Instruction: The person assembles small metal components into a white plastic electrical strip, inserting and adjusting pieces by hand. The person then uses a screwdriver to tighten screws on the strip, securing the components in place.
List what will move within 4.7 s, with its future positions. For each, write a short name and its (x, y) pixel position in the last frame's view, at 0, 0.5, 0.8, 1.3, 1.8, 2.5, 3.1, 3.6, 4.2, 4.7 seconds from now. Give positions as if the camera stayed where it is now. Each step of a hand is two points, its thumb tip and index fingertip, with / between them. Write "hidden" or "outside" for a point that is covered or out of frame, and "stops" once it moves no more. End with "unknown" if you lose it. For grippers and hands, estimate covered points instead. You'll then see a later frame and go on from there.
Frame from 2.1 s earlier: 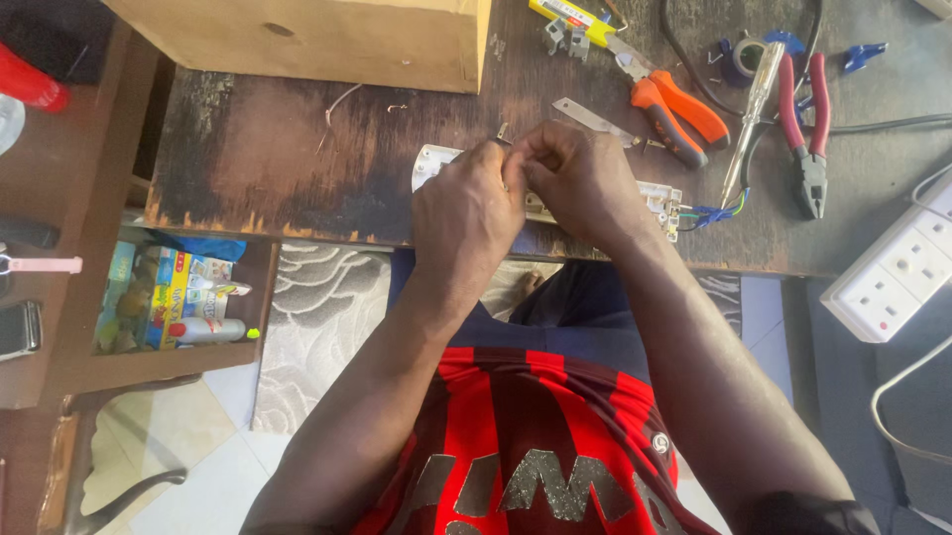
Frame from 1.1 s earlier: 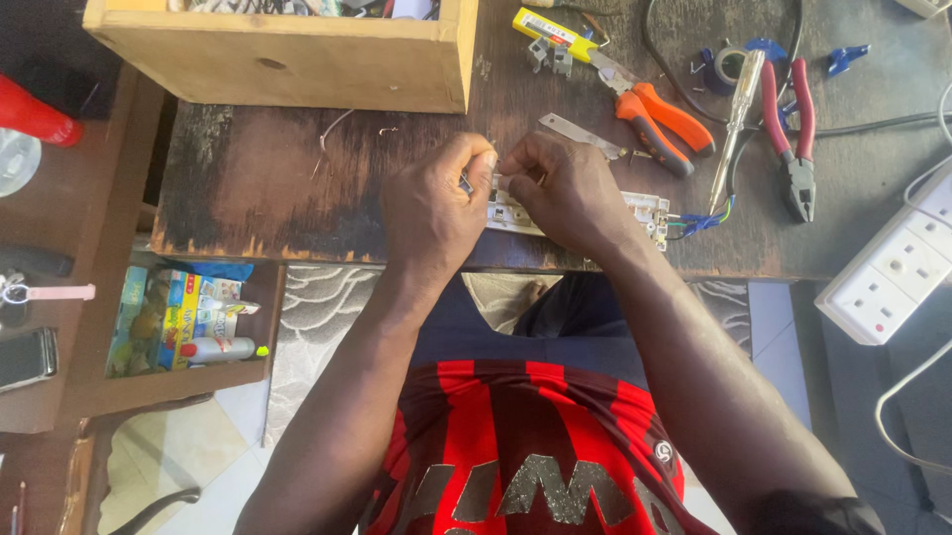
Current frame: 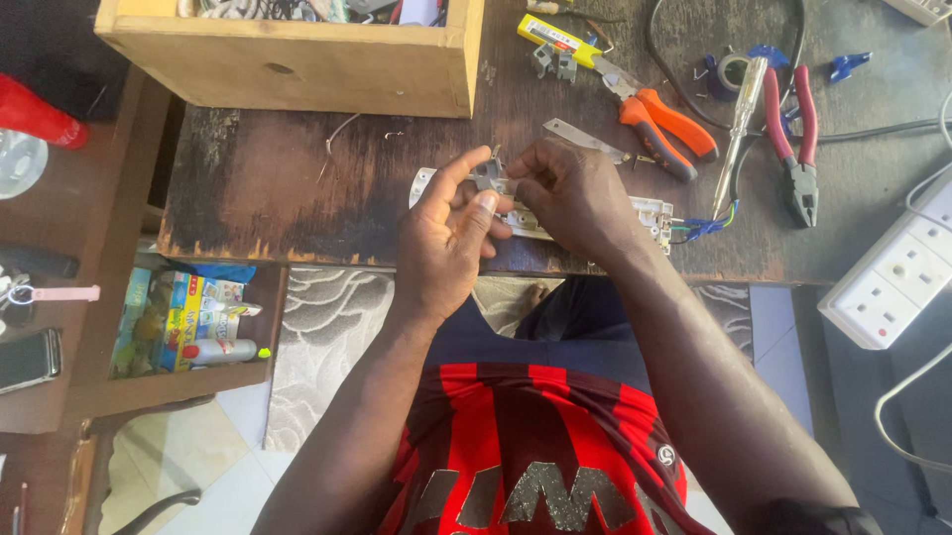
small grey plastic shutter piece: (488, 174) (484, 162) (480, 155) (469, 149) (491, 162) (515, 172) (520, 185) (507, 196) stops
left hand: (491, 200)/(487, 153) (473, 180)/(488, 153) (478, 174)/(479, 136) (467, 166)/(468, 126) (490, 179)/(488, 140) (514, 187)/(510, 150) (499, 202)/(491, 156) (496, 213)/(493, 185) (488, 218)/(496, 192) (493, 217)/(500, 193)
right hand: (518, 187)/(519, 172) (516, 186)/(515, 175) (519, 188)/(515, 174) (518, 188)/(511, 173) (517, 186)/(514, 174) (538, 178)/(528, 149) (532, 194)/(527, 159) (525, 208)/(524, 175) (524, 212)/(521, 186) (527, 200)/(520, 186)

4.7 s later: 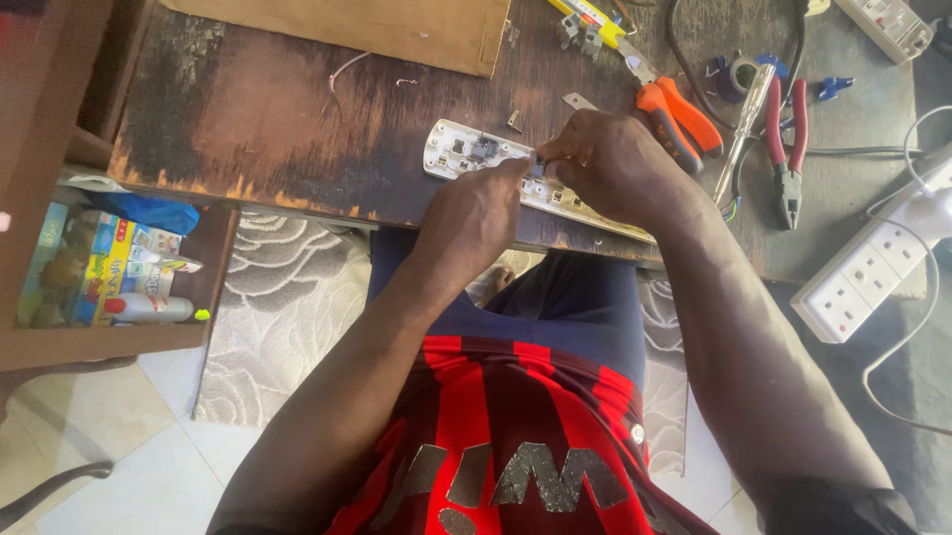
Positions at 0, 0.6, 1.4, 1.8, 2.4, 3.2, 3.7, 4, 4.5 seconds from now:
small grey plastic shutter piece: (591, 40) (591, 40) (619, 96) (636, 130) (655, 147) (643, 160) (631, 166) (627, 172) (602, 184)
left hand: (518, 183)/(526, 159) (522, 193)/(533, 159) (547, 164)/(555, 123) (603, 227)/(626, 200) (630, 166)/(627, 163) (630, 167)/(627, 158) (608, 172)/(622, 129) (591, 182)/(610, 119) (576, 202)/(594, 140)
right hand: (551, 171)/(544, 155) (562, 164)/(552, 157) (597, 68)/(597, 59) (634, 151)/(636, 105) (667, 168)/(665, 127) (651, 182)/(648, 146) (633, 189)/(631, 155) (625, 195)/(630, 158) (607, 204)/(618, 170)

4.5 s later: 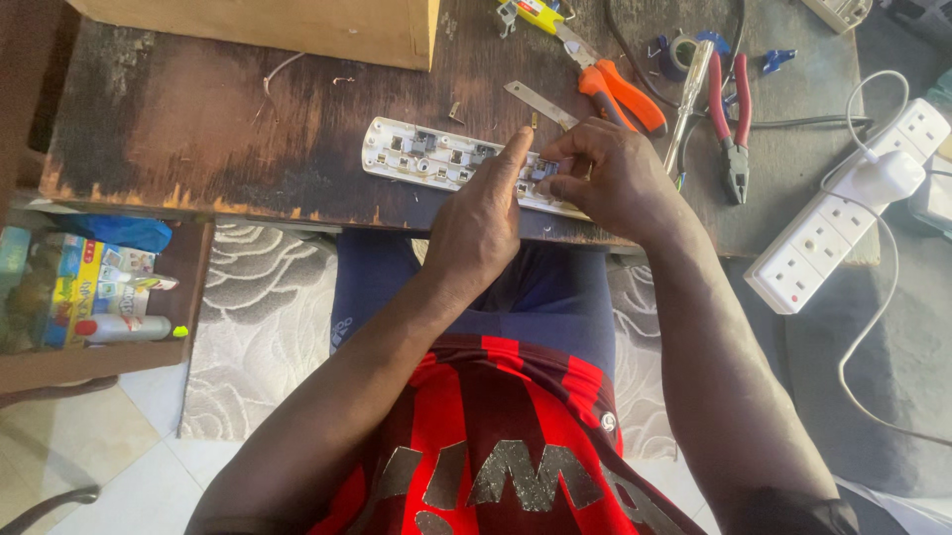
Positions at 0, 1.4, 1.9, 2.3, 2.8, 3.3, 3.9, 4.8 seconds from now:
small grey plastic shutter piece: (506, 16) (506, 16) (506, 16) (553, 56) (623, 115) (649, 162) (618, 183) (611, 177)
left hand: (513, 190)/(521, 126) (517, 188)/(536, 124) (495, 207)/(526, 124) (488, 191)/(506, 117) (554, 207)/(548, 200) (606, 184)/(603, 181) (613, 181)/(611, 166) (593, 196)/(594, 168)
right hand: (546, 190)/(555, 155) (551, 173)/(558, 152) (554, 159)/(553, 147) (502, 35)/outside (600, 137)/(620, 106) (638, 182)/(651, 143) (634, 194)/(635, 175) (636, 176)/(626, 161)

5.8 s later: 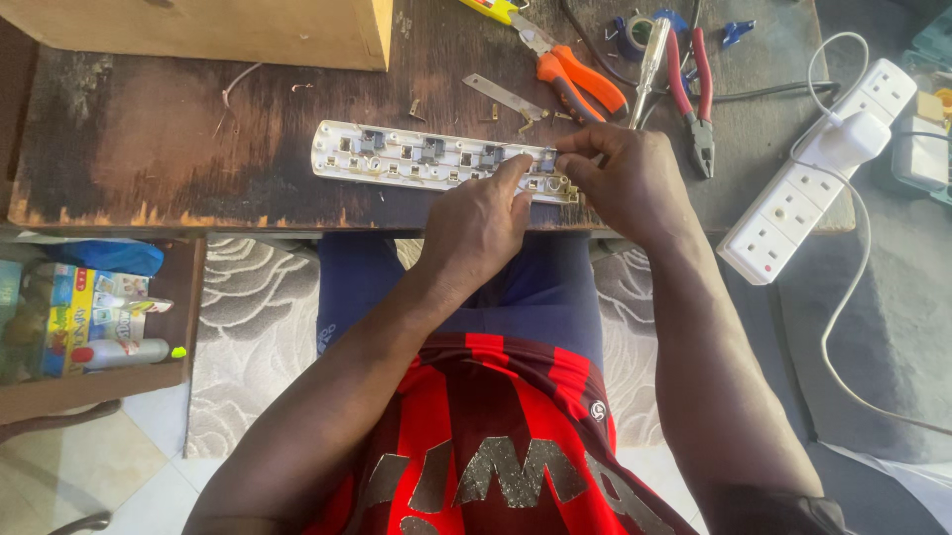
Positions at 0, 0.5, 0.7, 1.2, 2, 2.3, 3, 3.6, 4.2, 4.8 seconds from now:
left hand: (531, 196)/(526, 155) (531, 199)/(531, 163) (534, 199)/(532, 163) (533, 199)/(530, 166) (534, 196)/(531, 162) (529, 191)/(537, 147) (457, 195)/(445, 159) (385, 183)/(385, 173) (482, 206)/(484, 190) (471, 194)/(470, 184)
right hand: (563, 161)/(566, 147) (563, 167)/(569, 150) (564, 166)/(563, 150) (562, 170)/(567, 157) (562, 162)/(560, 149) (560, 160)/(557, 151) (555, 174)/(557, 148) (543, 138)/(544, 126) (602, 133)/(606, 117) (546, 103)/(539, 86)

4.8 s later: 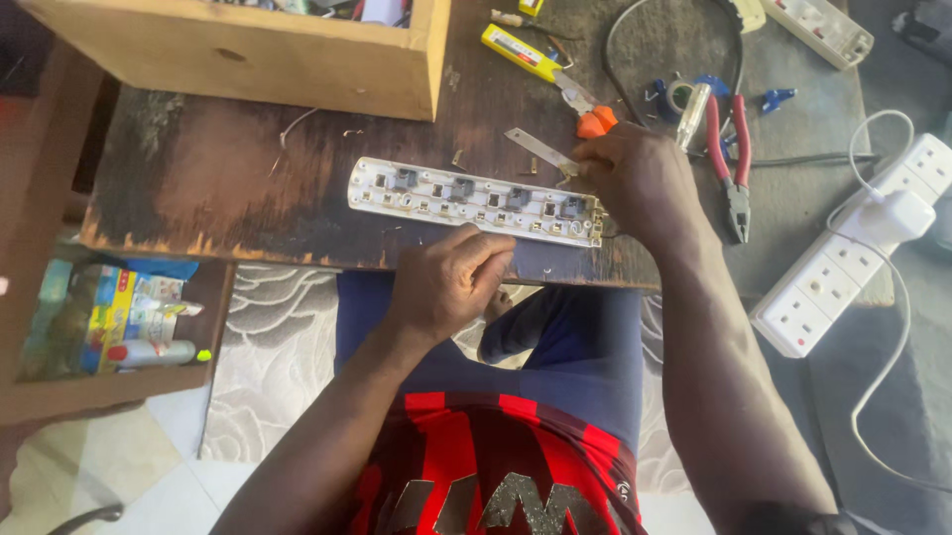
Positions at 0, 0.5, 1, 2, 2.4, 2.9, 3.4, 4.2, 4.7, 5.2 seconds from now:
small brass contact piece: (565, 178) (568, 178) (571, 177) (637, 190) hidden hidden hidden (584, 250) (593, 233) (572, 226)
left hand: (508, 255)/(508, 246) (527, 287)/(524, 281) (538, 269)/(537, 263) (543, 254)/(546, 238) (561, 221)/(578, 196) (556, 220)/(573, 200) (558, 217)/(571, 199) (569, 273)/(571, 259) (556, 246)/(556, 233) (562, 237)/(564, 224)
right hand: (585, 167)/(579, 150) (575, 181)/(574, 171) (582, 177)/(575, 164) (653, 177)/(649, 141) (619, 229)/(609, 196) (607, 238)/(584, 205) (601, 251)/(578, 210) (588, 269)/(598, 233) (603, 240)/(601, 221) (582, 231)/(587, 217)

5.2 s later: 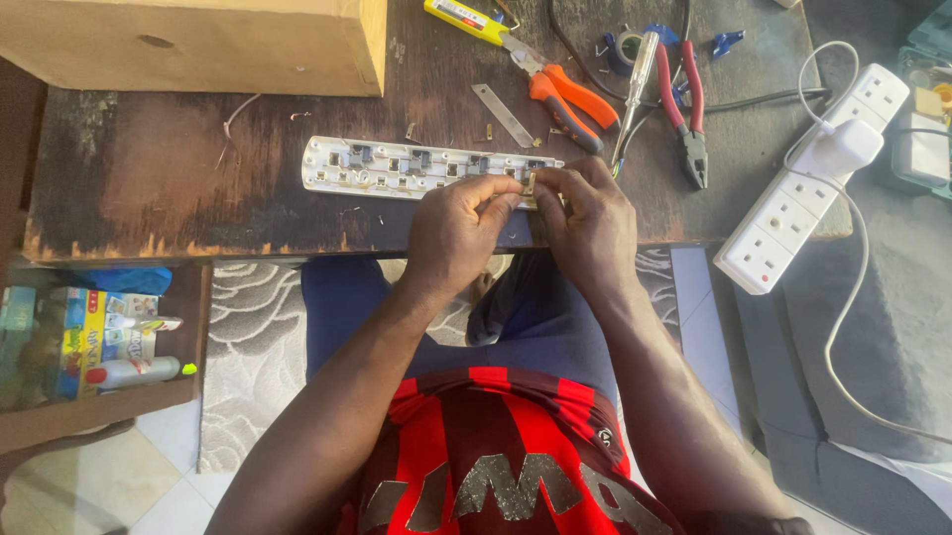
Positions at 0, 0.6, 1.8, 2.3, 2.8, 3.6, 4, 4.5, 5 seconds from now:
right hand: (537, 189)/(541, 175) (534, 190)/(537, 174) (531, 187)/(536, 171) (532, 187)/(537, 173) (532, 189)/(535, 172) (524, 195)/(540, 185) (547, 191)/(546, 183) (541, 202)/(547, 197) (537, 205)/(541, 197)

